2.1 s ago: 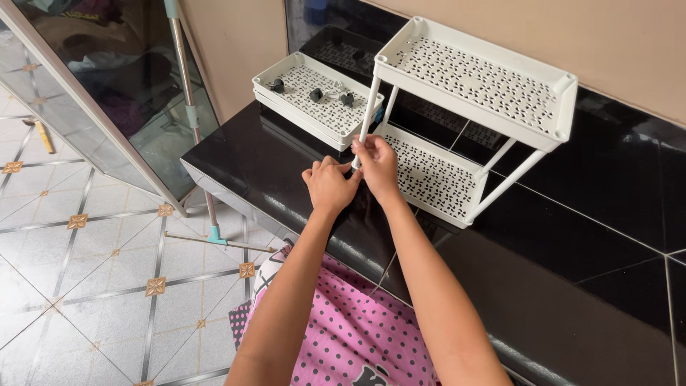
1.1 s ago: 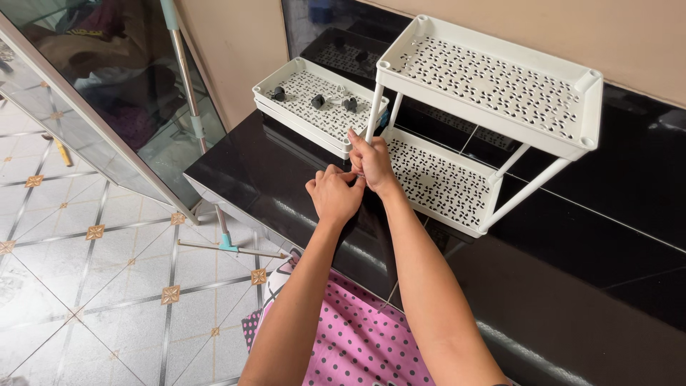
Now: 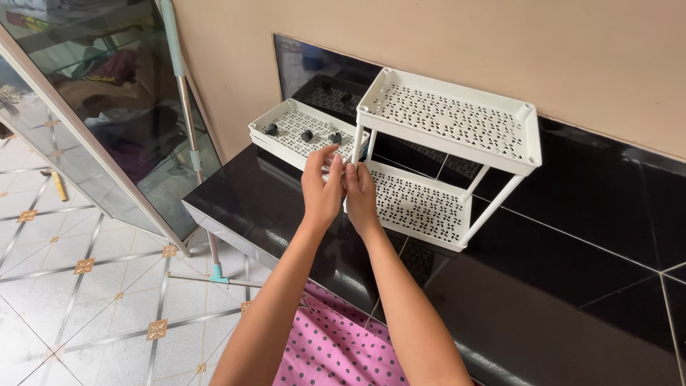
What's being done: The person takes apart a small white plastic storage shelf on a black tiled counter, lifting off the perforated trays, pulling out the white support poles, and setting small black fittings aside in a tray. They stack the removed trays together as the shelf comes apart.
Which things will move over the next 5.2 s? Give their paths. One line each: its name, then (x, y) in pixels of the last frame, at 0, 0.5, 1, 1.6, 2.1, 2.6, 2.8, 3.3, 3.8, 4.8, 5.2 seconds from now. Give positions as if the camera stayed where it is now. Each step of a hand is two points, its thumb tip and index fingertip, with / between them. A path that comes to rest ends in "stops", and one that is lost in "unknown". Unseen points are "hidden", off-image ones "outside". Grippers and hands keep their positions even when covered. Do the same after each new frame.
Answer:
white perforated plastic tray: (450, 120) (448, 117) (442, 116) (442, 116) (442, 116) (442, 116) (442, 116) (442, 116) (442, 116) (451, 120) (456, 142)
white perforated plastic tray: (413, 206) (413, 206) (413, 206) (413, 206) (413, 206) (413, 206) (413, 206) (413, 206) (404, 194) (415, 207) (414, 228)
white plastic support pole: (354, 163) (350, 173) (337, 188) (345, 159) (338, 151) (296, 152) stops
white plastic support pole: (372, 145) (372, 145) (372, 145) (372, 145) (372, 145) (372, 145) (372, 145) (372, 145) (372, 145) (367, 150) (365, 168)
white plastic support pole: (492, 209) (492, 209) (492, 209) (492, 209) (492, 209) (492, 209) (492, 209) (492, 209) (492, 209) (498, 204) (507, 233)
left hand: (338, 159)/(338, 150) (361, 123)/(371, 136) (333, 115)/(346, 116) (322, 155)/(324, 164) (321, 175)/(299, 180) (327, 182)/(296, 175) (328, 184)/(295, 176) (326, 176)/(294, 166) (318, 185)/(306, 178) (358, 208)/(359, 193) (355, 225)/(358, 200)
right hand: (350, 165)/(339, 168) (346, 173)/(335, 183) (340, 175)/(330, 195) (357, 187)/(358, 171) (362, 179)/(359, 165) (334, 161)/(330, 147) (368, 178)/(370, 168) (362, 212)/(358, 201) (358, 204)/(361, 196) (371, 201)/(378, 199) (366, 211)/(374, 199)

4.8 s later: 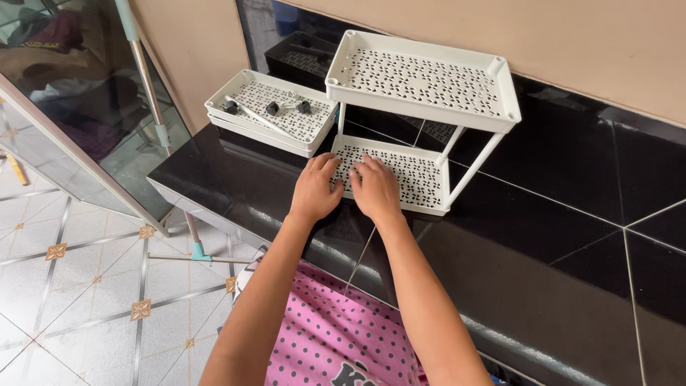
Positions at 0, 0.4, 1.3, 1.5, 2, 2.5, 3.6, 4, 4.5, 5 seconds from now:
white perforated plastic tray: (424, 80) (430, 105) (444, 122) (444, 122) (444, 122) (444, 122) (411, 79) (409, 80) (409, 80) (418, 93)
white perforated plastic tray: (391, 176) (391, 197) (389, 211) (388, 213) (384, 210) (388, 209) (379, 176) (379, 176) (369, 169) (369, 169)
white plastic support pole: (342, 118) (342, 137) (347, 134) (348, 137) (350, 138) (346, 133) (343, 112) (339, 112) (339, 117) (341, 125)
white plastic support pole: (473, 169) (481, 198) (500, 211) (500, 211) (500, 211) (500, 211) (456, 178) (450, 169) stops
left hand: (339, 181)/(339, 165) (336, 198)/(338, 172) (342, 184)/(338, 164) (342, 189)/(339, 174) (341, 198)/(341, 186) (336, 191)/(337, 178) (332, 180)/(327, 165) (323, 154)/(319, 139) (314, 65)/(317, 57) (340, 51)/(354, 52)
right hand: (351, 173)/(359, 170) (348, 183)/(355, 171) (345, 163)/(352, 153) (338, 165)/(349, 162) (335, 177)/(350, 170) (337, 164)/(342, 156) (347, 192)/(344, 175) (344, 172)/(349, 158) (339, 92)/(344, 82) (327, 82)/(335, 64)

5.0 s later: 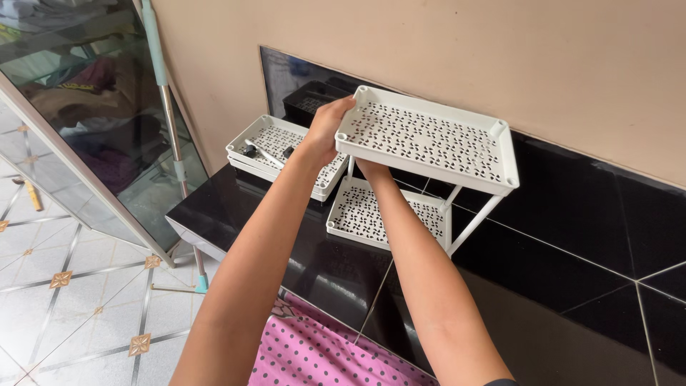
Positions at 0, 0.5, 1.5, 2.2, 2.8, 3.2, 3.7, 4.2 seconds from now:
white plastic support pole: (352, 164) (344, 183) (348, 179) (281, 156) (276, 153) stops
left hand: (352, 97)/(365, 97) (341, 97)/(361, 98) (323, 195)/(304, 169) (317, 193)/(289, 172) (320, 186)/(287, 167) (300, 179)/(272, 163) (318, 203)/(304, 180) (375, 218)/(369, 193)
right hand: (339, 123)/(347, 107) (363, 141)/(363, 140) (370, 198)/(370, 190) (319, 169)/(320, 152) (363, 231)/(360, 211) (348, 217)/(347, 199) (371, 222)/(372, 213) (399, 226)/(407, 229)

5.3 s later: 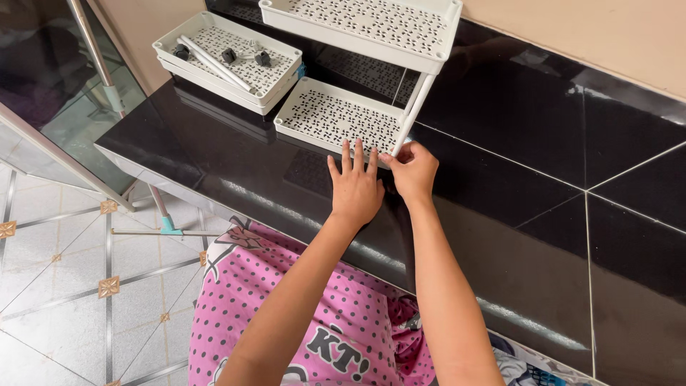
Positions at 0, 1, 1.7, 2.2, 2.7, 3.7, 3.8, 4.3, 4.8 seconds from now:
white perforated plastic tray: (362, 21) (362, 21) (368, 16) (352, 25) (351, 33) (362, 43) (361, 42) (370, 54) (348, 95)
white plastic support pole: (413, 114) (414, 112) (434, 106) (406, 106) (402, 113) (429, 110) (428, 111) (394, 134) (372, 124)
left hand: (379, 183)/(372, 147) (373, 180)/(369, 145) (379, 179)/(374, 145) (378, 180)/(373, 145) (368, 147)/(359, 110) (370, 74)/(384, 40) (371, 72)/(386, 40) (378, 75)/(386, 42) (376, 135)/(384, 104)
right hand: (383, 154)/(394, 153) (380, 150)/(389, 148) (395, 144)/(401, 143) (389, 147)/(397, 148) (391, 149)/(400, 150) (402, 73)/(401, 97) (405, 73)/(401, 97) (405, 97)/(384, 123) (397, 110)/(380, 110)

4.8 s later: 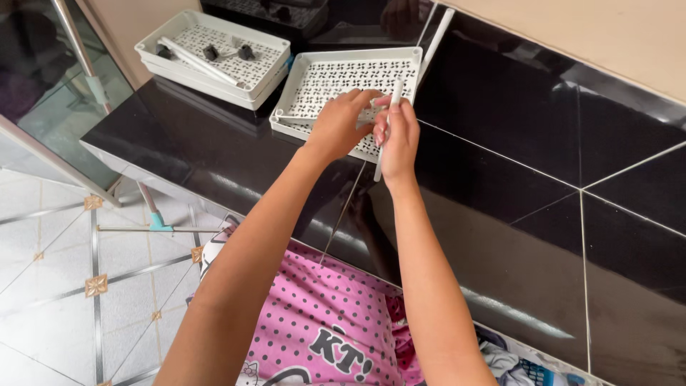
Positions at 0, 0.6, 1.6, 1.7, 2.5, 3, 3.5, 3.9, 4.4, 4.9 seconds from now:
white perforated plastic tray: (348, 90) (366, 105) stops
white perforated tray with black fittings: (212, 54) (212, 54) (212, 54) (212, 54) (230, 55) (219, 42) (252, 60) (251, 59) (234, 63) (234, 63)
white plastic support pole: (197, 63) (197, 63) (197, 63) (197, 63) (211, 69) (200, 58) (227, 75) (226, 73) (215, 70) (215, 70)
white plastic support pole: (200, 61) (200, 61) (200, 61) (200, 61) (214, 65) (203, 54) (231, 71) (231, 69) (218, 66) (218, 66)
white plastic support pole: (388, 130) (362, 103) (263, 62) (249, 53) (234, 54) (216, 43) (243, 61) (242, 60) (226, 52) (226, 52)
left hand: (372, 130)/(380, 97) (346, 103)/(360, 105) (265, 99)/(217, 95) (271, 100)/(221, 94) (263, 91)/(219, 76) (245, 83)/(200, 68) (277, 103)/(236, 82) (277, 99)/(234, 77) (294, 118)/(268, 101) (321, 137)/(313, 124)
right hand: (394, 105)/(377, 104) (367, 76)/(364, 69) (303, 89)/(302, 73) (285, 83)/(284, 65) (327, 149)/(334, 123) (329, 151)/(336, 132) (331, 150)/(339, 135) (346, 138)/(352, 140) (354, 129)/(360, 124) (395, 126)/(434, 118)

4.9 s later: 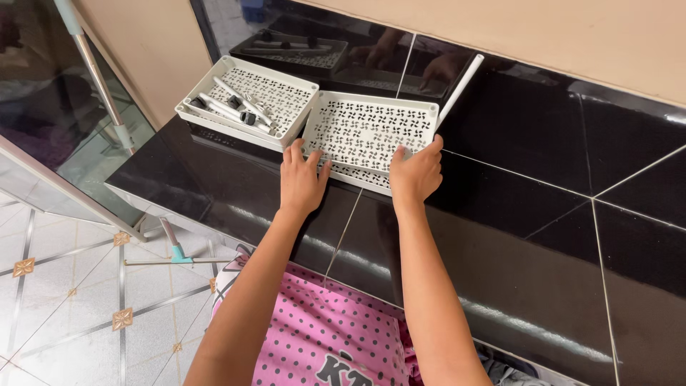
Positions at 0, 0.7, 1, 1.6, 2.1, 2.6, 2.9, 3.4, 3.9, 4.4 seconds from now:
white perforated plastic tray: (370, 133) (379, 113) (386, 103) (310, 101) (300, 85) (302, 89) (304, 96) (306, 89) (303, 91) (264, 99)
left hand: (329, 164)/(321, 152) (313, 159)/(306, 140) (288, 145)/(283, 132) (260, 120)/(248, 106) (269, 131)/(269, 124) (284, 125)/(271, 125) (281, 145)/(275, 138) (269, 137)/(283, 133) (262, 132)/(224, 125) (270, 136)/(240, 130)
right hand: (401, 148)/(438, 138) (431, 132)/(449, 111) (454, 134)/(465, 122) (376, 144)/(388, 127) (372, 121)/(378, 107) (366, 127)/(376, 117) (362, 134)/(373, 124) (366, 130)/(376, 120) (358, 130)/(370, 122) (313, 111)/(325, 96)

